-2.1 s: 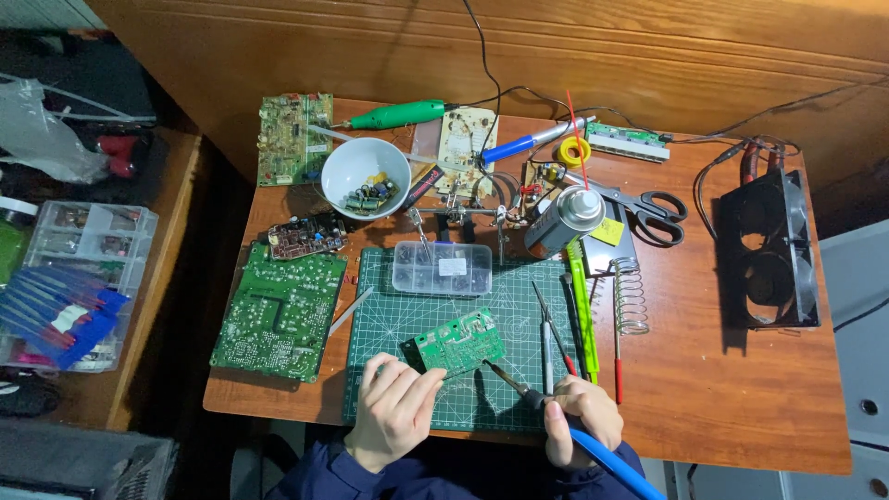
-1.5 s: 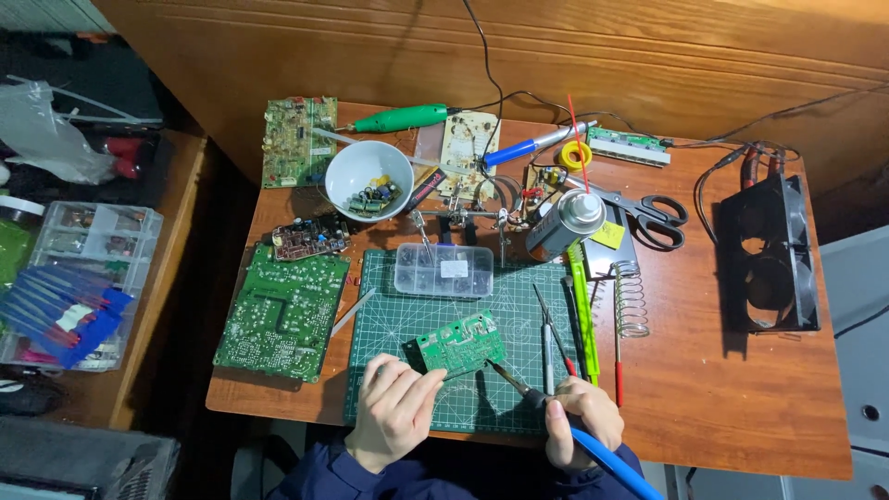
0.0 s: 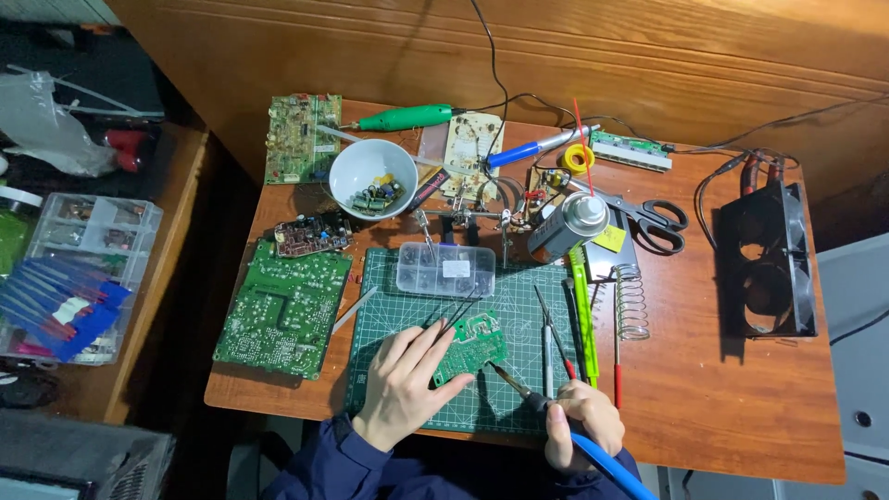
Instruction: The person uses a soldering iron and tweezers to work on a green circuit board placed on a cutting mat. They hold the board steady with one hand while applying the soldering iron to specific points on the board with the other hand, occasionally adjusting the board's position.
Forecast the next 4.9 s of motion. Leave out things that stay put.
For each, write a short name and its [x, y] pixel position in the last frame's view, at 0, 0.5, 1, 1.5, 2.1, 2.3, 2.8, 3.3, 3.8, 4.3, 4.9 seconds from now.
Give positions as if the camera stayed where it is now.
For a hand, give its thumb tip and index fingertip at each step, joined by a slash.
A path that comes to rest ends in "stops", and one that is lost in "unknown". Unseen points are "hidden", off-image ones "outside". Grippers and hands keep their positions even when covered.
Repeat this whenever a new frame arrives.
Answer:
right hand: [555, 400]/[560, 423] [557, 401]/[555, 421] [550, 401]/[549, 420] [551, 404]/[548, 420] [546, 412]/[544, 422] [548, 409]/[552, 428] [542, 409]/[545, 426] stops

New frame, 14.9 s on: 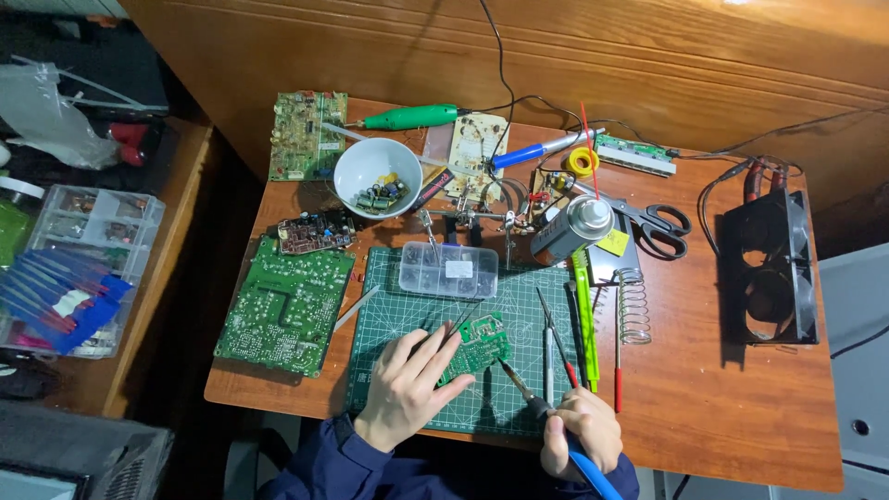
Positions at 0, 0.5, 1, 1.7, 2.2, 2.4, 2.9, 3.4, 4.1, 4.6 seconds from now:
right hand: [557, 408]/[558, 427] [553, 412]/[551, 422] [551, 410]/[549, 422] [551, 409]/[549, 419] [543, 413]/[540, 423] stops

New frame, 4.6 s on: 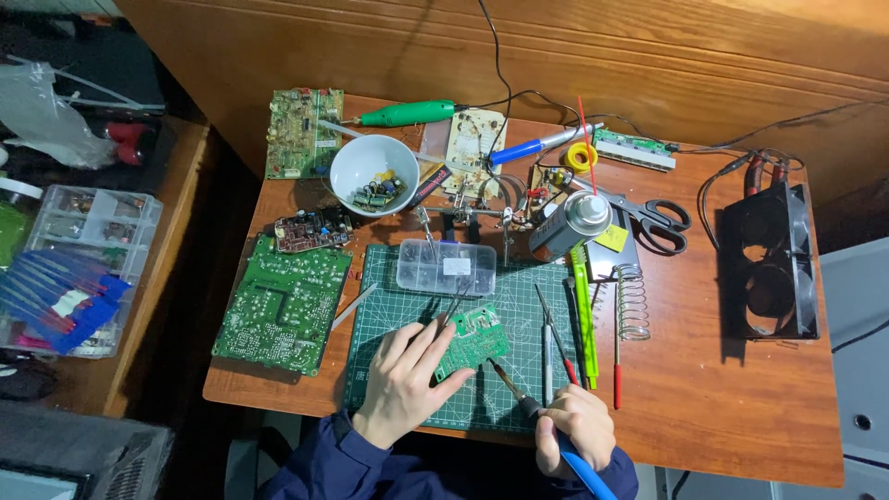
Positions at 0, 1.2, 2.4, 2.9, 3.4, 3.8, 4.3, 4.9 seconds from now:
blue-handled soldering iron: [556, 432] [558, 430] [561, 429] [559, 429] [554, 433] [572, 439] [568, 422] [627, 455]
right hand: [544, 414]/[542, 424] [549, 407]/[545, 418] [555, 406]/[552, 420] [554, 405]/[550, 418] [547, 410]/[544, 423] [574, 416]/[569, 416] [528, 397]/[541, 389] [621, 442]/[609, 427]

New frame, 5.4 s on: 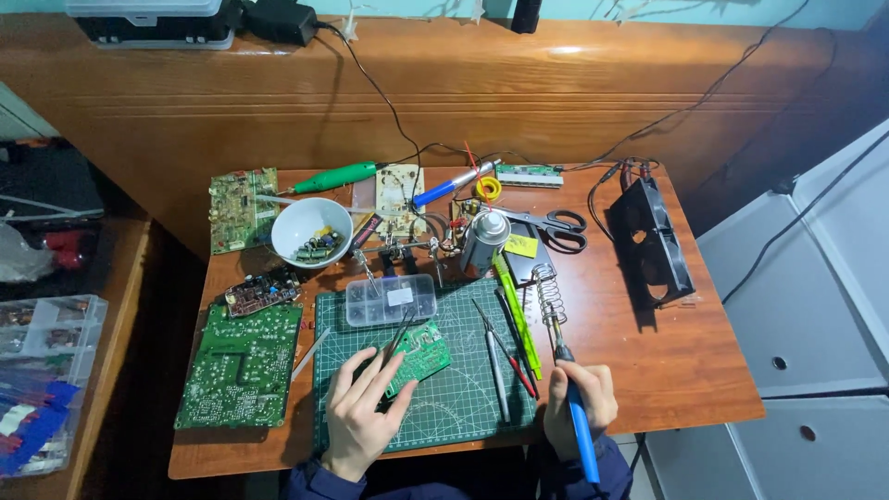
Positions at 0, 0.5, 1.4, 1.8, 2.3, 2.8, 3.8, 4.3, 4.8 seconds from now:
blue-handled soldering iron: [574, 393] [552, 345] stops
black tweezers: [397, 337] [393, 338] [361, 374] [357, 365] stops
silver craft knife: [496, 372] [496, 372] [496, 372] [496, 372] [496, 372] [489, 358] [488, 426] [477, 445] [474, 445]
thin grey strip: [310, 354] [310, 354] [310, 354] [310, 354] [371, 375] [436, 398] stops
left hand: [412, 379]/[400, 353] [411, 379]/[398, 353] [377, 399]/[365, 380] [369, 392]/[353, 390] [318, 345]/[323, 338] [420, 411]/[433, 395] [431, 400]/[428, 408] [438, 401]/[427, 409] [443, 401]/[427, 413]
right hand: [555, 364]/[558, 359] [537, 346]/[570, 327] [474, 378]/[486, 375] [471, 377]/[483, 377] [483, 370]/[493, 362] [492, 364]/[493, 350] [473, 409]/[482, 423] [458, 419]/[459, 420] [453, 423]/[462, 434]

